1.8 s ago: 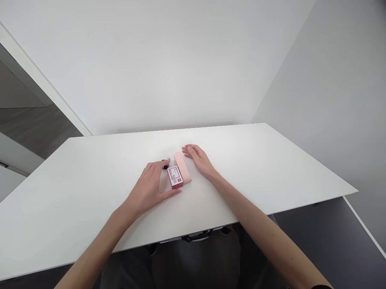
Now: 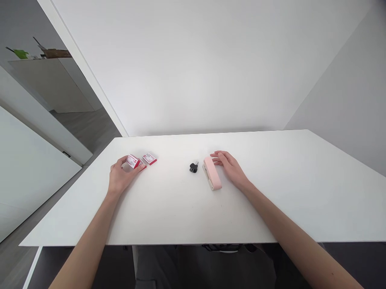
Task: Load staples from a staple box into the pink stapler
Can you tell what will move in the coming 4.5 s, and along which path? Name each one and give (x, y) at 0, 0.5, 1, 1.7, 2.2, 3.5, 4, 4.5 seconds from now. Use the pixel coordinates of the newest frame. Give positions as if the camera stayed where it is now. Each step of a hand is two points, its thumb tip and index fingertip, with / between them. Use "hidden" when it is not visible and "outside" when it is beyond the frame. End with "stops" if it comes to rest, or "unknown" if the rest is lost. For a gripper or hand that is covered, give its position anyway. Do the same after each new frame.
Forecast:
red and white staple box: (133, 161) (126, 168) stops
black binder clips: (194, 167) (194, 167) (194, 167) (193, 166) (170, 157) (153, 160) stops
left hand: (144, 166)/(129, 158) (134, 171)/(120, 159) unknown
right hand: (220, 152)/(214, 155) (219, 152)/(214, 155) (219, 153)/(214, 155) (218, 153)/(213, 155) (217, 153)/(213, 156) (209, 168)/(207, 158) (207, 176)/(202, 169) (206, 173)/(203, 167)

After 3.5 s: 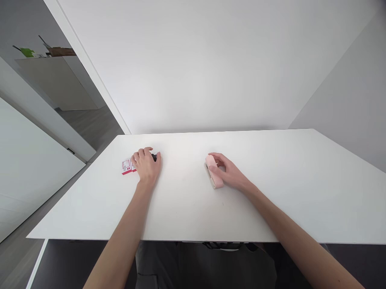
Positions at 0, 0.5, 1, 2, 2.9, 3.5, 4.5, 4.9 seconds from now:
left hand: (158, 154)/(153, 150) (163, 153)/(160, 148) (204, 174)/(203, 170) (207, 172)/(202, 174) (208, 176)/(207, 174) (208, 175)/(204, 174) (189, 162)/(188, 158) (189, 160)/(189, 158)
right hand: (210, 166)/(208, 156) (208, 174)/(204, 167) (208, 171)/(205, 165) (207, 171)/(207, 166) (209, 165)/(206, 162) stops

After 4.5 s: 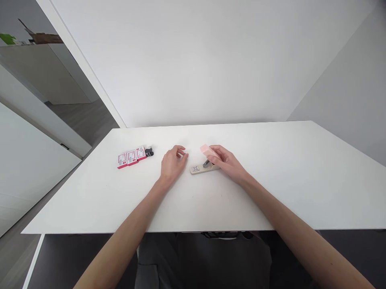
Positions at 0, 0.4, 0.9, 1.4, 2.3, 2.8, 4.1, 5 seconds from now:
pink stapler: (207, 159) (207, 159) (207, 159) (205, 159) (212, 157) (212, 156) (218, 151) (218, 151)
red and white staple box: (141, 153) (141, 153) (141, 153) (141, 153) (141, 153) (139, 154) (197, 161) (186, 151)
left hand: (187, 155)/(185, 151) (187, 153)/(186, 151) (186, 153)/(185, 150) (186, 152)/(184, 150) (203, 159)/(202, 153) (149, 154)/(145, 142) (204, 177)/(195, 148) (186, 154)/(183, 147)
right hand: (209, 156)/(206, 152) (208, 158)/(205, 154) (206, 160)/(205, 156) (204, 162)/(204, 156) (204, 160)/(205, 159) (207, 159)/(205, 159) (203, 162)/(199, 168) (211, 153)/(205, 155)

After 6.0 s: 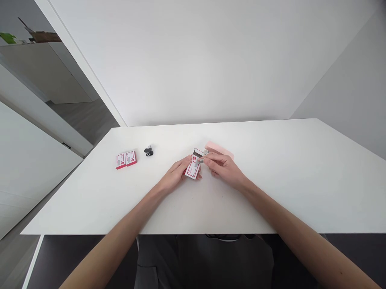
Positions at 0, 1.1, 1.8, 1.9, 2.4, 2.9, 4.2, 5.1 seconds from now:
red and white staple box: (194, 165) (196, 169) (198, 172) (198, 171) (196, 173) (194, 172) (138, 171) (127, 170)
left hand: (191, 156)/(200, 168) (196, 160)/(204, 168) (199, 162)/(206, 167) (199, 161)/(205, 167) (198, 162)/(204, 171) (197, 162)/(201, 176) (142, 165)/(142, 164) (139, 174)/(132, 161)
right hand: (205, 159)/(198, 163) (205, 158)/(200, 158) (204, 159)/(202, 163) (205, 158)/(202, 160) (203, 161)/(202, 157) (202, 160)/(199, 160) (202, 166)/(198, 164) (214, 156)/(216, 142)

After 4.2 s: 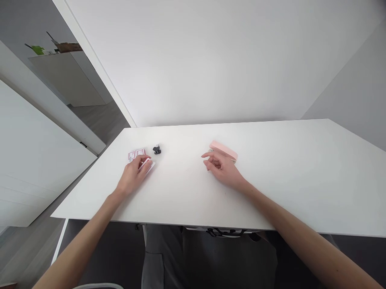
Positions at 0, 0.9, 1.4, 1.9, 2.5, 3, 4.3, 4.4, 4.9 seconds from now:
pink stapler: (223, 151) (219, 151) (209, 153) (181, 151) (152, 155) stops
red and white staple box: (147, 166) (138, 165) (134, 166) stops
left hand: (151, 161)/(151, 160) (148, 169)/(142, 157) (197, 164)/(198, 152) (183, 153)/(180, 149) (180, 160)/(183, 155) (202, 165)/(206, 164) (199, 169)/(204, 169) stops
right hand: (206, 162)/(202, 161) (217, 154)/(220, 140) (214, 155)/(209, 147) (211, 157)/(209, 147) (213, 159)/(208, 153) (214, 158)/(208, 160) (215, 163)/(212, 168) stops

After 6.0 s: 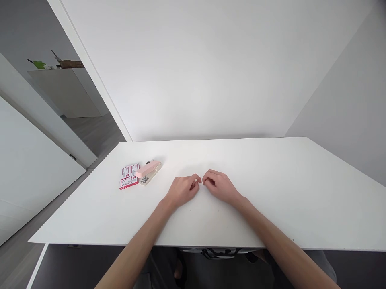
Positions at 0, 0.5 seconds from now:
left hand: (195, 184)/(200, 184) (146, 191)/(150, 190)

